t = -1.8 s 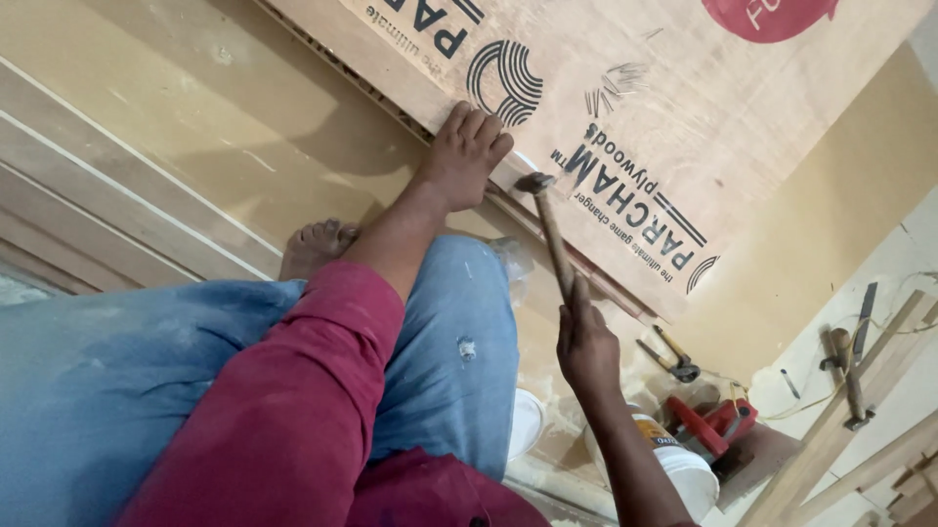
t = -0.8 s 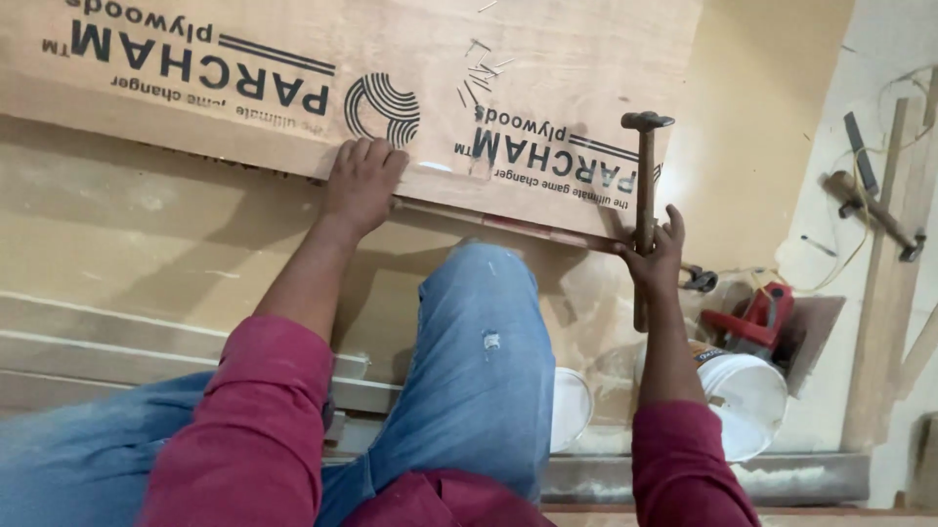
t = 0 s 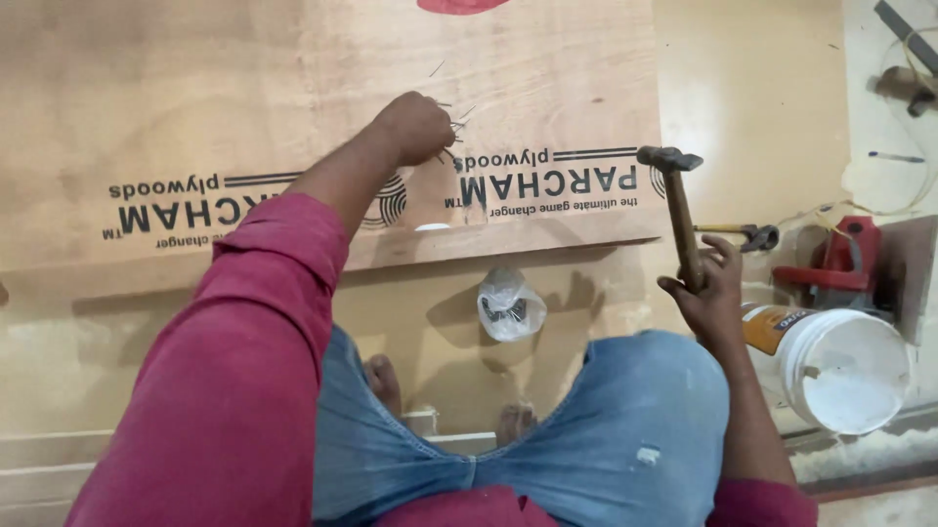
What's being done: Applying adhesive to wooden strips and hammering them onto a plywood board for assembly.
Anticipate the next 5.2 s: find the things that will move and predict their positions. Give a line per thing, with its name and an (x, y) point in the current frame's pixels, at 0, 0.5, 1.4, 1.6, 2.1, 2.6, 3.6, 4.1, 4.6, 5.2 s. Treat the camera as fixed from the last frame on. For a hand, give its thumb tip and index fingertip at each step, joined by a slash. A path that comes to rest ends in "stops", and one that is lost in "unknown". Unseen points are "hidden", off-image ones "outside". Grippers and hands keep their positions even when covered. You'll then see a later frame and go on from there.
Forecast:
wooden-handled hammer: (683, 234) (754, 324) (716, 354) (701, 370) (680, 336) (711, 291) (701, 359) (701, 337) (748, 325) (683, 303)
plywood edging strip: (359, 252) (359, 252) (359, 252) (359, 252) (359, 252) (359, 252) (473, 269) (523, 282) (611, 259) (733, 227)
small steel nail: hidden (467, 137) (623, 204) (666, 223) (659, 229) (649, 226) (637, 242) stops
left hand: (429, 142)/(432, 146) (468, 133)/(469, 133) (625, 210)/(634, 198) (672, 223)/(681, 217) (673, 223)/(667, 227) (662, 227)/(660, 227) (620, 268)/(662, 220) (634, 260)/(672, 227) (637, 258)/(669, 221) (638, 255)/(669, 217)
right hand: (661, 285)/(686, 281) (730, 377)/(747, 378) (691, 369)/(685, 385) (679, 382)/(672, 396) (672, 358)/(684, 344) (683, 326)/(718, 306) (677, 385)/(707, 373) (678, 368)/(710, 352) (702, 347)/(744, 338) (666, 342)/(705, 333)

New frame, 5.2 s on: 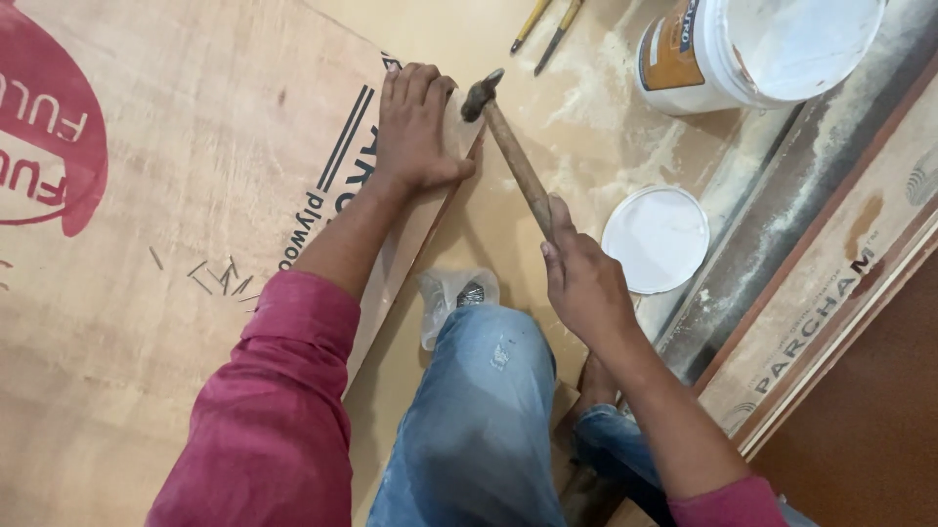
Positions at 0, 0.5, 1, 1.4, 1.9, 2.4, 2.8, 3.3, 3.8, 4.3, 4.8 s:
wooden-handled hammer: (533, 190) (536, 168) (640, 149) (605, 137) (658, 185) (517, 186) (531, 171) (527, 176) (529, 176) (540, 251) (514, 312)
small steel nail: hidden hidden hidden hidden hidden hidden hidden hidden (232, 269) (347, 233) (363, 242)
left hand: (467, 157)/(447, 84) (464, 158)/(448, 85) (465, 152)/(444, 85) (461, 153)/(440, 82) (453, 159)/(439, 83) (447, 160)/(435, 82) (422, 213)/(405, 179) (202, 262)/(198, 258) (260, 249)/(259, 243) (377, 221)/(373, 203) (384, 233)/(385, 228)
right hand: (559, 247)/(585, 193) (550, 247)/(566, 189) (575, 244)/(617, 189) (564, 247)/(599, 196) (569, 250)/(619, 213) (534, 240)/(545, 193) (546, 233)/(554, 185) (541, 235)/(551, 184) (544, 231)/(552, 179) (547, 298)/(550, 292) (519, 341)/(523, 302)

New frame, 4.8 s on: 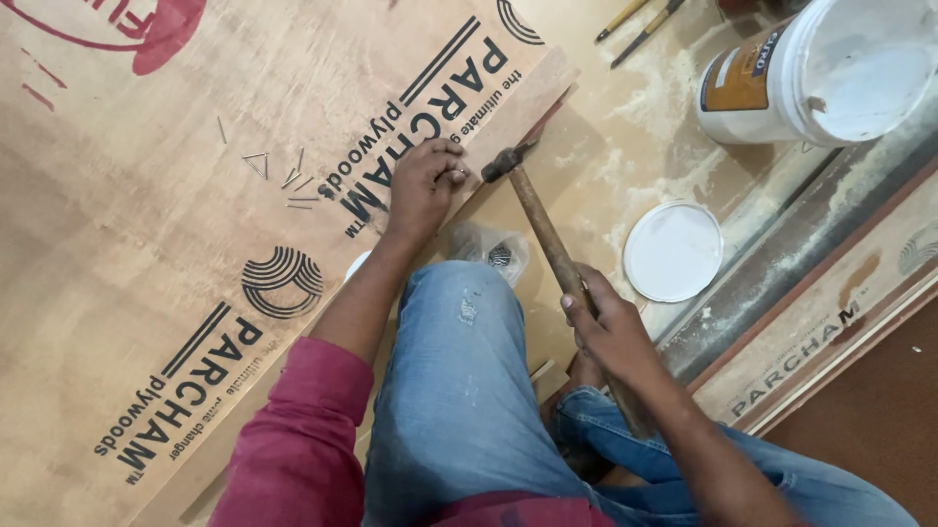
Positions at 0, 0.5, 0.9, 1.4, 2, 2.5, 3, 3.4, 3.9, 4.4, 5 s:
wooden-handled hammer: (564, 274) (542, 235) (532, 230) (584, 256) (547, 236) (586, 226) (511, 255) (510, 254) (533, 220) (587, 250) (640, 160)
small steel nail: (462, 162) (457, 161) (445, 164) (433, 183) (433, 183) (433, 183) hidden hidden hidden hidden hidden
left hand: (457, 174)/(461, 168) (461, 172)/(460, 166) (457, 175)/(457, 168) (336, 335)/(315, 318) (431, 226)/(402, 182) (437, 229)/(410, 180) (436, 231)/(409, 182) (437, 230)/(409, 181) (438, 230)/(409, 181) (437, 229)/(409, 181) (372, 339)/(330, 312)
right hand: (565, 300)/(572, 268) (552, 283)/(564, 228) (548, 283)/(558, 230) (584, 283)/(589, 236) (550, 280)/(561, 230) (580, 293)/(613, 255) (535, 299)/(554, 255) (534, 298)/(548, 263) (535, 287)/(553, 244) (547, 297)/(569, 258) (656, 210)/(669, 174)

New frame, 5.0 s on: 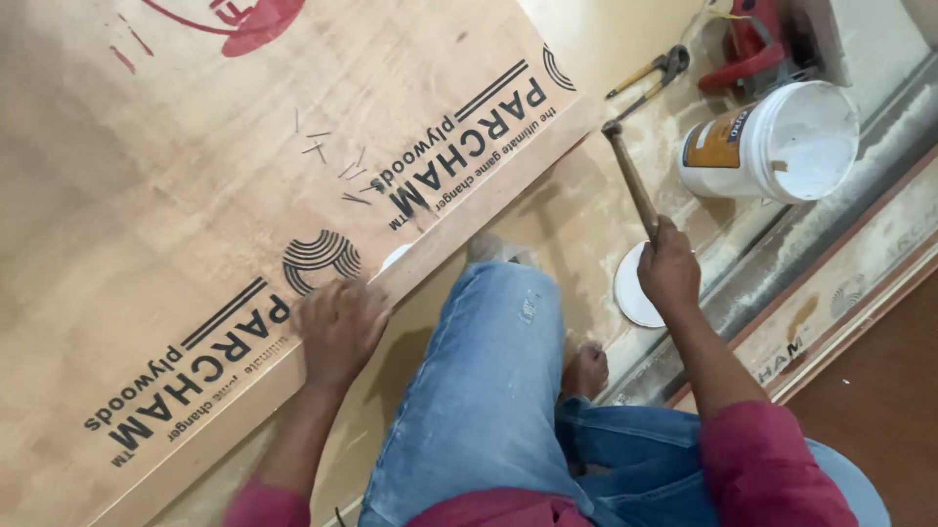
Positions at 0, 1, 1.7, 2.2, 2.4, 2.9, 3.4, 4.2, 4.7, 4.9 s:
wooden-handled hammer: (639, 198) (564, 299) stops
long plywood strip: outside outside outside outside outside outside outside outside (188, 274) (234, 257)
thin wooden glue stick: hidden hidden hidden hidden hidden hidden hidden hidden (798, 266) (760, 253)
left hand: (388, 314)/(358, 279) (128, 474)/(106, 453) (122, 493)/(112, 473) (160, 479)/(118, 466) (213, 505)/outside outside outside outside (177, 314)/(142, 259) (205, 296)/(180, 242)
right hand: (644, 242)/(657, 214) (537, 199)/(537, 161) (527, 209)/(520, 183) (456, 161)/(444, 113) (393, 210)/(385, 172) (365, 186)/(350, 152) (336, 198)/(324, 162) (383, 263)/(368, 206) (722, 196)/(738, 184) (760, 201)/(770, 208)

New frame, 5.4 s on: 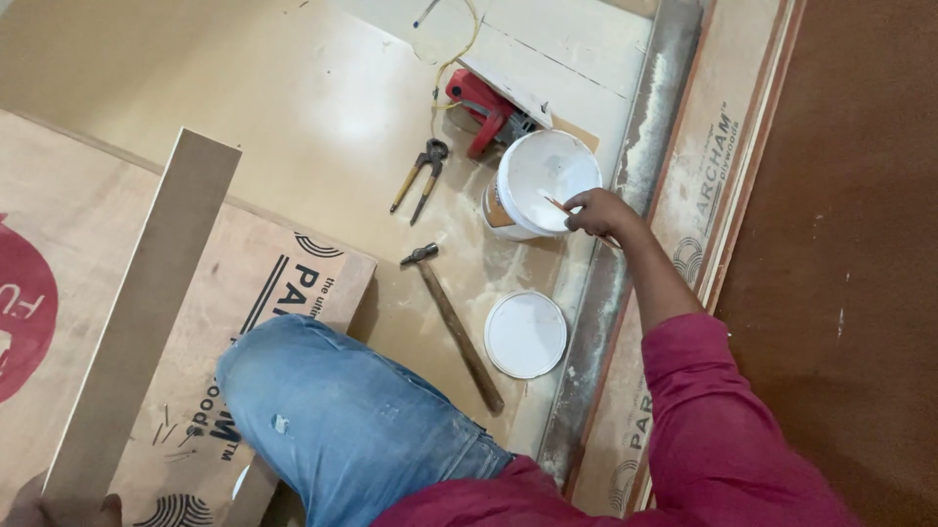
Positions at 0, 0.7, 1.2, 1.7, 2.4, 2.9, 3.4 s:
long plywood strip: (84, 468) (70, 478) (45, 482) outside outside outside outside
thin wooden glue stick: (575, 215) (602, 241) (588, 227) (337, 144) (229, 246) (180, 341) (171, 385)
left hand: (117, 490)/(82, 468) (102, 498)/(64, 486) (106, 485)/(60, 475) (114, 466)/(29, 438) (104, 473)/(28, 435) (89, 482)/(18, 448) (74, 493)/outside
right hand: (572, 226)/(570, 215) (602, 244)/(591, 229) (589, 228)/(582, 223) (396, 178)/(375, 130) (328, 253)/(274, 226) (296, 324)/(225, 312) (277, 346)/(201, 354)

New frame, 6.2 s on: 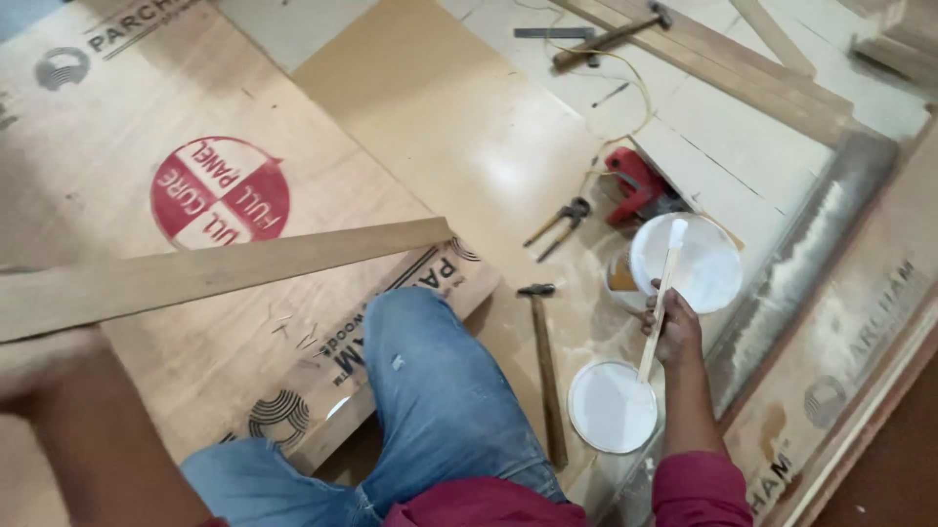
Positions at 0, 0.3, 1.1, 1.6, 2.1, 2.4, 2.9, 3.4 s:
long plywood strip: hidden (36, 374) outside outside outside (6, 415) (33, 409) (45, 406)
thin wooden glue stick: (661, 300) (449, 233) (75, 388) (267, 299) (389, 261) (431, 254) (466, 233) (476, 228)
right hand: (669, 289)/(653, 281) (468, 254)/(459, 237) (129, 380)/(75, 381) (302, 299)/(266, 292) (411, 268)/(384, 256) (439, 263)/(422, 248) (470, 249)/(462, 232) (478, 242)/(475, 226)

